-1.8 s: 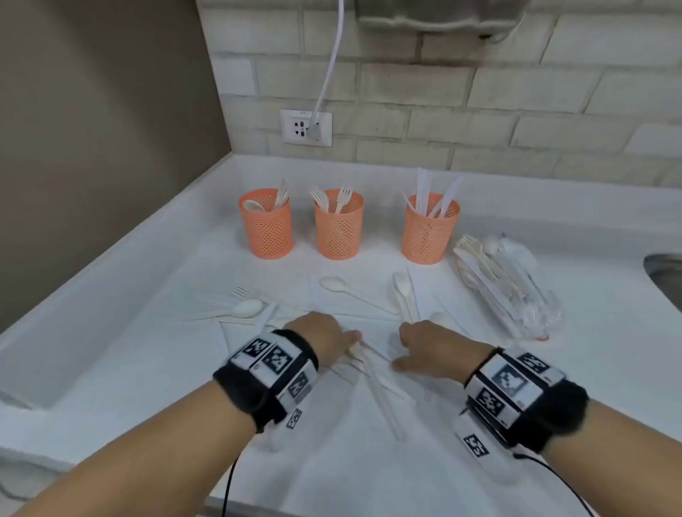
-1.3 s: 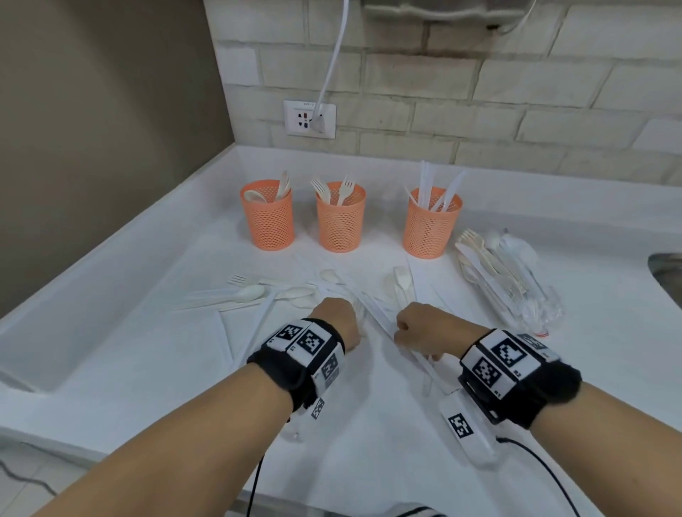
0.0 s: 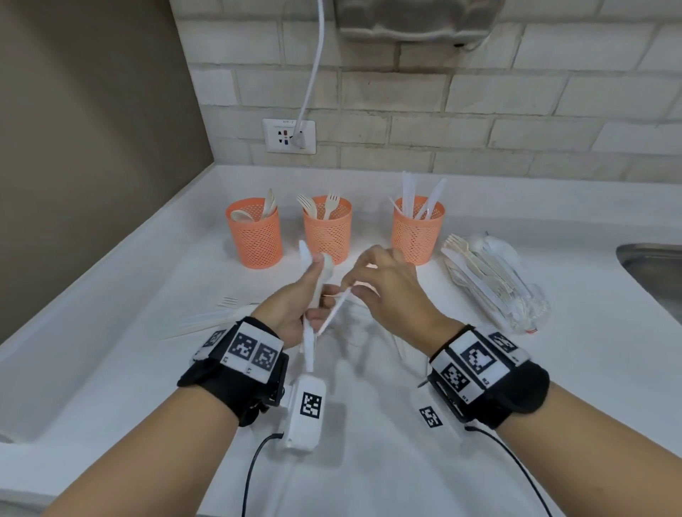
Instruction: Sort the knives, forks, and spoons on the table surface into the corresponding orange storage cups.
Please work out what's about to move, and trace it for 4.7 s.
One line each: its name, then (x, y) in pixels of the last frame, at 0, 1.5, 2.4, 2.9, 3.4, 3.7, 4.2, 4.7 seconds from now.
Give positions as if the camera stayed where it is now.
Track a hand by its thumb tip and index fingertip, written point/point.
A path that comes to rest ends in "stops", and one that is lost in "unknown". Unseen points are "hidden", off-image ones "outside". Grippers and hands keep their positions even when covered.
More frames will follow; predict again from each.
bunch of mixed white plastic cutlery: (313, 293) (311, 306) (292, 275) (237, 287) (238, 288) (249, 287) (246, 296) (252, 301)
left hand: (321, 251)/(336, 289) (331, 287)/(330, 294) (320, 253)/(326, 265) (253, 265)/(246, 272) (256, 260)/(250, 266) (268, 260)/(262, 263) (262, 270)/(255, 275) (274, 282)/(265, 286)
right hand: (350, 284)/(341, 283) (400, 322)/(409, 317) (304, 285)/(303, 280) (305, 257)/(313, 272) (339, 283)/(360, 290) (319, 313)/(335, 307) (330, 310)/(333, 305) (347, 291)/(347, 298)

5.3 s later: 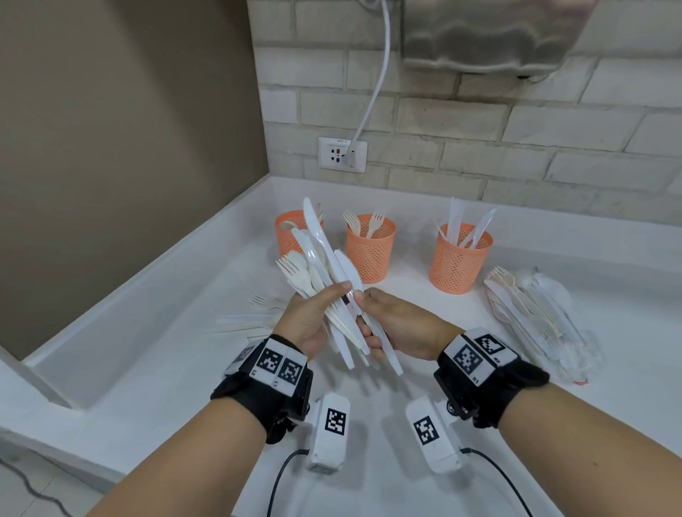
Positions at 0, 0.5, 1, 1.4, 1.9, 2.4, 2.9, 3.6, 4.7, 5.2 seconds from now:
bunch of mixed white plastic cutlery: (324, 292) (321, 283) (322, 283) (333, 281) (330, 278) (357, 279) (384, 278) (392, 282) (373, 251) (359, 243)
bunch of white plastic knives: (365, 309) (368, 262) (367, 221) (364, 231) (401, 203) (402, 196) (422, 203) (415, 212) (458, 229) (453, 220)
left hand: (351, 285)/(350, 279) (346, 279)/(343, 270) (349, 277)/(345, 267) (358, 277)/(362, 263) (355, 274)/(355, 267) (383, 280)/(381, 275) (409, 280)/(405, 271) (415, 280)/(411, 263) (394, 241)/(393, 243) (376, 228)/(379, 224)
right hand: (352, 289)/(348, 310) (367, 269)/(367, 283) (361, 223)/(354, 243) (347, 240)/(352, 250) (399, 197)/(388, 204) (375, 210)/(382, 221) (403, 222)/(402, 231) (402, 233)/(405, 237) (447, 201)/(457, 206) (400, 261)/(384, 252)

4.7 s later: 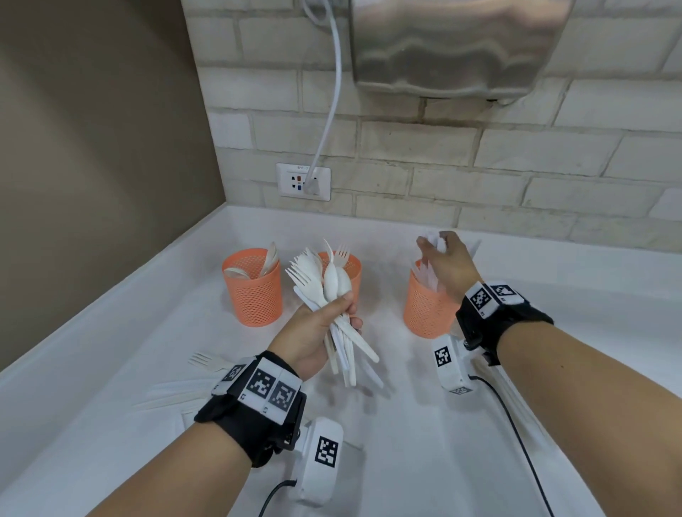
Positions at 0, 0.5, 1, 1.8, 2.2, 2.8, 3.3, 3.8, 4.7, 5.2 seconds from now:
bunch of mixed white plastic cutlery: (329, 305) (313, 296) (273, 295) (296, 304) (312, 301) (317, 298) (326, 305) (309, 306) (300, 307) (281, 302)
pair of white plastic knives: hidden hidden (357, 318) (345, 287) (338, 292) (427, 221) hidden hidden hidden hidden
bunch of white plastic forks: hidden hidden hidden hidden hidden hidden hidden (353, 269) (354, 221) (323, 266)
left hand: (354, 292)/(353, 295) (333, 276)/(336, 272) (292, 272)/(291, 275) (314, 290)/(318, 292) (328, 286)/(338, 289) (334, 283)/(339, 286) (351, 301)/(353, 295) (335, 301)/(346, 302) (315, 323)/(311, 306) (302, 315)/(280, 285)
right hand: (417, 236)/(428, 240) (364, 313)/(344, 303) (373, 324)/(387, 350) (352, 332)/(353, 333) (335, 324)/(322, 317) (422, 234)/(414, 236) (365, 244)/(363, 254) (369, 235)/(361, 241) (365, 184)/(352, 195) (303, 257)/(302, 267)

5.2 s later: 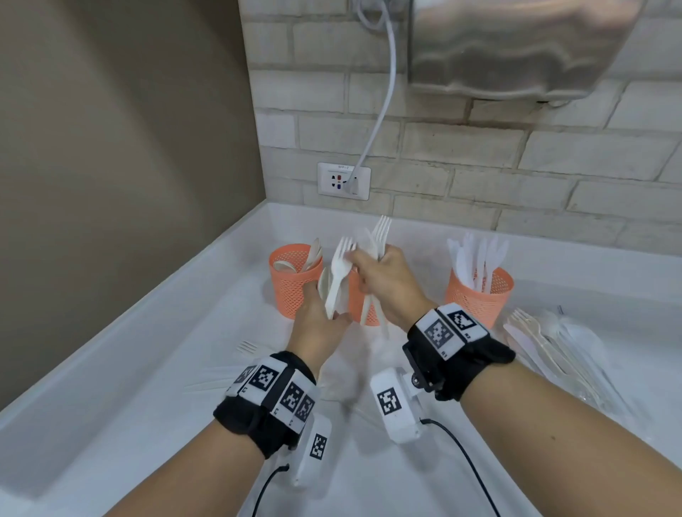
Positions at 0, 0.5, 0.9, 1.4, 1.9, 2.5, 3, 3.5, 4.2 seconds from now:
bunch of mixed white plastic cutlery: (328, 295) (309, 290) (279, 251) (292, 236) (295, 261) hidden hidden hidden hidden
bunch of white plastic forks: (373, 261) (400, 212) (372, 262) stops
bunch of white plastic spoons and fork: (248, 374) (248, 374) (248, 374) (248, 374) (248, 374) (250, 388) (252, 399) (274, 395) (281, 366)
white plastic spoon: (359, 412) (359, 412) (359, 412) (352, 403) (346, 403) (282, 398) (311, 398) (282, 423) (331, 392)
few white plastic knives: hidden hidden hidden (260, 478) (260, 478) (260, 478) (260, 478) (260, 478) (316, 409)
left hand: (349, 309)/(327, 279) (327, 289)/(318, 280) (294, 245)/(291, 234) (307, 233)/(294, 208) (260, 274)/(261, 268) (273, 402)/(265, 380) (270, 390)/(267, 370) (274, 381)/(276, 370) (284, 368)/(279, 348)
right hand: (353, 253)/(353, 262) (413, 188)/(411, 168) (371, 237)/(382, 222) (341, 410)/(353, 387) (355, 418)/(364, 408) (269, 422)/(293, 424) (323, 421)/(331, 418) (285, 462)/(269, 454) (350, 406)/(347, 408)

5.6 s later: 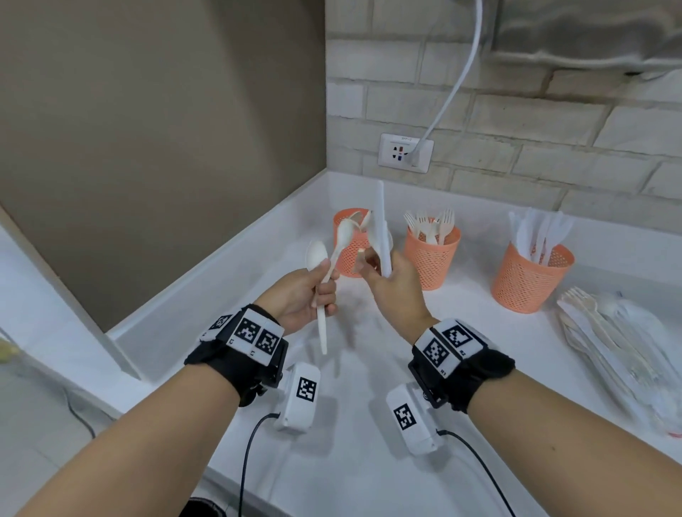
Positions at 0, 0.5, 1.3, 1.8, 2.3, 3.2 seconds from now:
bunch of white plastic spoons and fork: (325, 277) (294, 285) (300, 273) (362, 263) (400, 231) (448, 241)
white plastic spoon: (378, 245) (342, 272) (382, 282) (410, 289) (427, 262) (440, 248)
few white plastic knives: (383, 240) (338, 263) (350, 327) (423, 307) (467, 309) (473, 254)
left hand: (331, 258)/(339, 275) (308, 269)/(307, 281) (317, 271)/(316, 278) (389, 279)/(382, 274) (409, 234)/(418, 242) (470, 260)/(460, 259)
right hand: (357, 258)/(359, 258) (343, 290)/(332, 285) (370, 341)/(374, 342) (396, 304)/(397, 306) (443, 311)/(433, 314) (458, 270)/(458, 271)

